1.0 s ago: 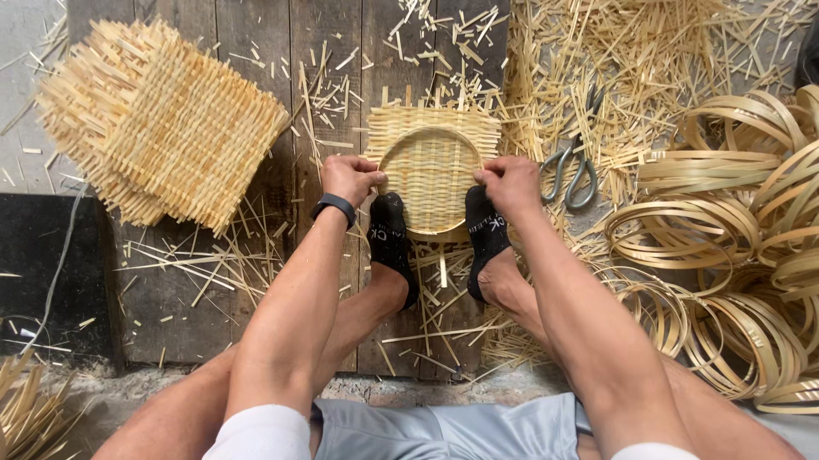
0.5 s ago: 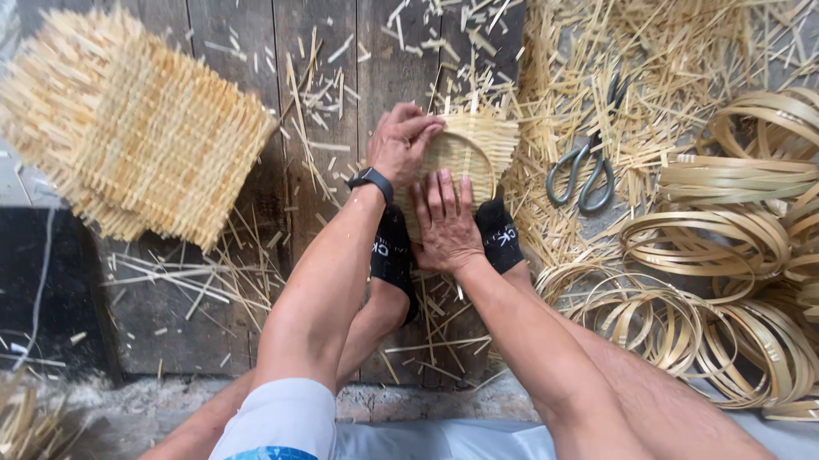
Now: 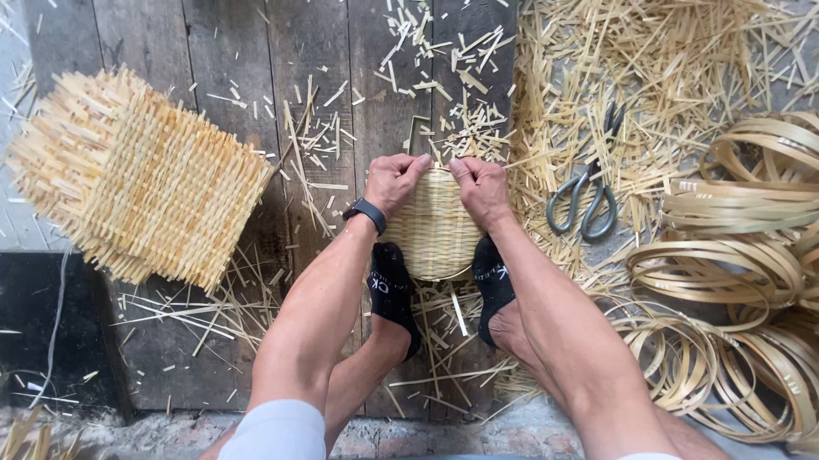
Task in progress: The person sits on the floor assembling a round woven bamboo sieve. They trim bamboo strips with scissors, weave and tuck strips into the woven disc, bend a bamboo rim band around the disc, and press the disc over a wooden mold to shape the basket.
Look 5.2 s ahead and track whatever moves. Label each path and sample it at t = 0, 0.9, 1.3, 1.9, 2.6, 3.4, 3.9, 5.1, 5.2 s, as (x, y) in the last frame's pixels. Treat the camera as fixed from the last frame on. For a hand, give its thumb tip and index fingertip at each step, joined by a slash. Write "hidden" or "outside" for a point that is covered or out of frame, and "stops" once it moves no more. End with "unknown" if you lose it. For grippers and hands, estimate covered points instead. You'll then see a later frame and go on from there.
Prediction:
large metal scissors: (594, 174) (597, 176) (589, 208) (519, 226) (510, 213) (508, 214) (516, 216) stops
round bamboo rim hoop: (433, 224) (459, 245) (457, 227) (452, 236) (450, 246) (450, 248) (446, 245) (450, 251) (451, 250)
woven bamboo mat: (433, 224) (459, 237) (457, 217) (452, 232) (450, 246) (450, 248) (446, 245) (450, 251) (451, 250)
round wooden mold: hidden (459, 244) (459, 227) (454, 236) (451, 246) (452, 250) (448, 245) (450, 252) (451, 251)
left hand: (432, 155)/(431, 162) (457, 277)/(449, 249) (476, 256)/(462, 196) (485, 254)/(443, 201) (452, 279)/(475, 222) (463, 282)/(476, 222) (470, 275)/(446, 217) (456, 289)/(473, 232) (455, 290)/(477, 234)
right hand: (449, 156)/(449, 176) (572, 227)/(611, 208) (566, 242)/(567, 234) (539, 246)/(559, 241) (543, 220)/(557, 218) (548, 216)/(553, 213) (535, 220)/(553, 216) (538, 229)/(555, 222) (534, 232)/(557, 216)

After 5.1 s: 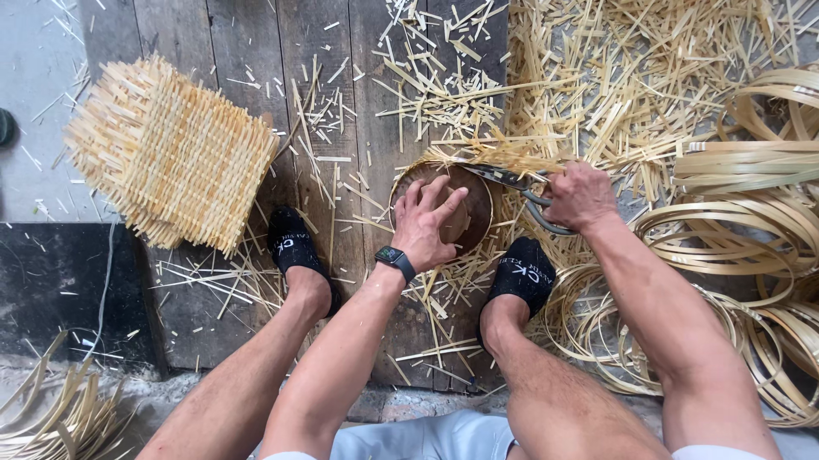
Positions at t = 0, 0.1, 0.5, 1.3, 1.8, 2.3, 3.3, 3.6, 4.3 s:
large metal scissors: (518, 184) (519, 183) (522, 184) (530, 179) (601, 142) stops
round bamboo rim hoop: (443, 211) (444, 210) (444, 210) (440, 214) (451, 217) (462, 221) (459, 211) (448, 203) (437, 221)
round wooden mold: (443, 212) (444, 212) (444, 211) (442, 216) (448, 219) (460, 224) (458, 211) (454, 209) (460, 227)
left hand: (450, 250)/(464, 191) (449, 251)/(468, 193) (464, 248)/(457, 183) (428, 250)/(468, 205) (434, 176)/(416, 162) (454, 164)/(446, 159) (434, 244)/(433, 237) (415, 234)/(408, 208) (411, 207)/(427, 200)
right hand: (539, 195)/(556, 188) (533, 198)/(557, 180) (540, 193)/(560, 180) (550, 183)/(566, 186) (504, 202)/(511, 193) (501, 204)/(505, 206) (492, 239)/(491, 243) (494, 228)/(509, 213) (457, 256)/(483, 215)

